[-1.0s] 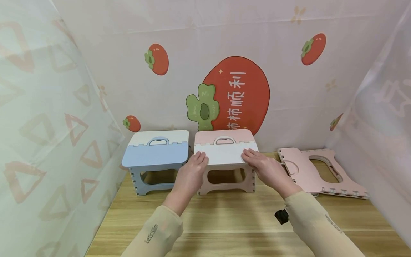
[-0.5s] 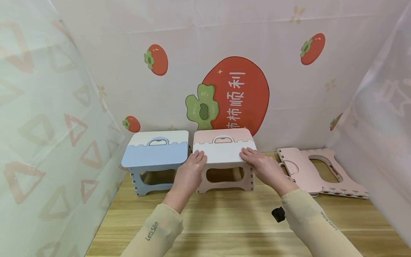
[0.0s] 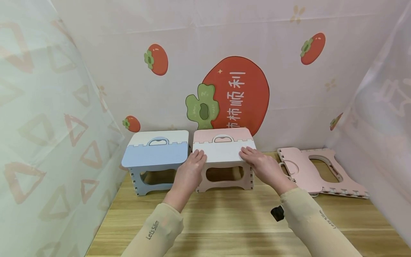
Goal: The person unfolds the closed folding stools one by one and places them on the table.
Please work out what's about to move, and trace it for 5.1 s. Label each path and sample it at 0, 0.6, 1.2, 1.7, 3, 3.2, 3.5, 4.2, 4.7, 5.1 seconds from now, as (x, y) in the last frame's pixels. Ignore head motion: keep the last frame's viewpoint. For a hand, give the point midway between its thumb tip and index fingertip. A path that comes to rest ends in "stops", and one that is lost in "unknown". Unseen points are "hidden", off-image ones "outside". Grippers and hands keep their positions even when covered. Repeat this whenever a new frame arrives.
pink and white folding stool: (316, 172) (316, 172) (316, 172) (316, 172) (316, 172) (315, 171) (315, 171) (315, 177) (315, 178) (316, 181)
left hand: (198, 162) (202, 161) (202, 162) (204, 172) (222, 192) (223, 194) (226, 197) (231, 202) unknown
right hand: (240, 158) (239, 161) (258, 160) (284, 167) (316, 191) (316, 191) (315, 192) (313, 198) (315, 196) (318, 194)

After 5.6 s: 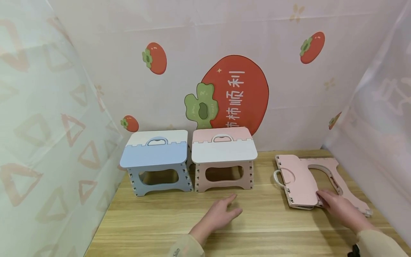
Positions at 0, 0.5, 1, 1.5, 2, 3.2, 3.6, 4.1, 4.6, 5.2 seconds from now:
pink and white folding stool: (315, 183) (314, 188) (313, 190) (312, 192) (311, 193) (309, 195) stops
left hand: (237, 202) (240, 199) (244, 197) (248, 195) (252, 194) (260, 192) (264, 191) (264, 191) (264, 193) (264, 196)
right hand: (318, 199) (317, 206) (318, 210) (318, 212) (317, 215) stops

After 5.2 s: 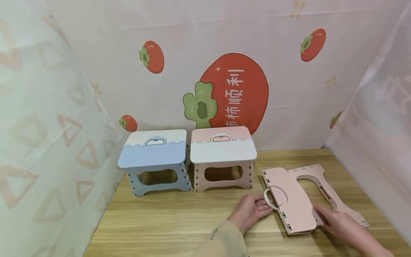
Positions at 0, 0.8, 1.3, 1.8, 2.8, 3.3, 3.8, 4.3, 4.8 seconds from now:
pink and white folding stool: (307, 197) (307, 198) (306, 198) (306, 196) (303, 194) (303, 193) (303, 193) (302, 192) (300, 191)
left hand: (263, 196) (263, 197) (262, 193) (261, 191) (263, 184) (264, 181) (265, 179) (266, 176) (267, 172)

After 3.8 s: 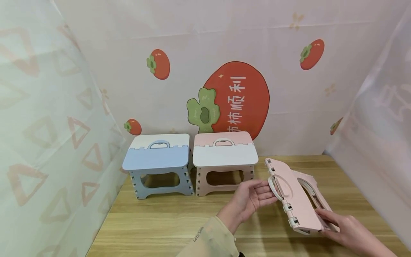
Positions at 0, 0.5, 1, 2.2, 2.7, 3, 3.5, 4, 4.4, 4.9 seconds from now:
pink and white folding stool: (304, 197) (302, 196) (300, 194) (295, 193) (292, 191) (291, 190) (290, 189) (287, 188) stops
left hand: (266, 182) (267, 179) (268, 176) (266, 169) (266, 166) (266, 164) (266, 162) (267, 160) stops
right hand: (315, 224) (314, 222) (312, 221) (307, 218) (303, 215) (301, 215) (298, 214) (295, 213) (292, 214) (289, 217)

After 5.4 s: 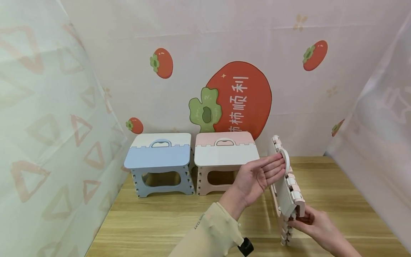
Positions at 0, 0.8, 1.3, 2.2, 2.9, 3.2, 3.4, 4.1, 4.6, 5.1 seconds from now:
left hand: (274, 158) (280, 159) (276, 163) (270, 199) (279, 218) (282, 221) stops

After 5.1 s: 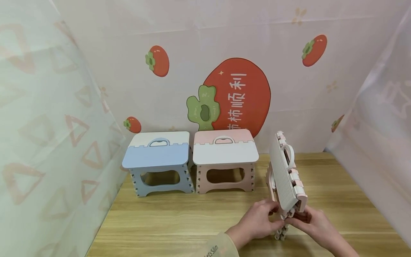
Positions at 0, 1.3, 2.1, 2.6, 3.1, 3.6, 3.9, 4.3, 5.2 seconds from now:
pink and white folding stool: (284, 185) (287, 186) (288, 186) (289, 186) (290, 186) (291, 186) (291, 186) stops
right hand: (285, 215) (289, 217) (293, 218) (295, 218) (297, 218) (300, 219) (301, 218) (302, 218) (306, 218)

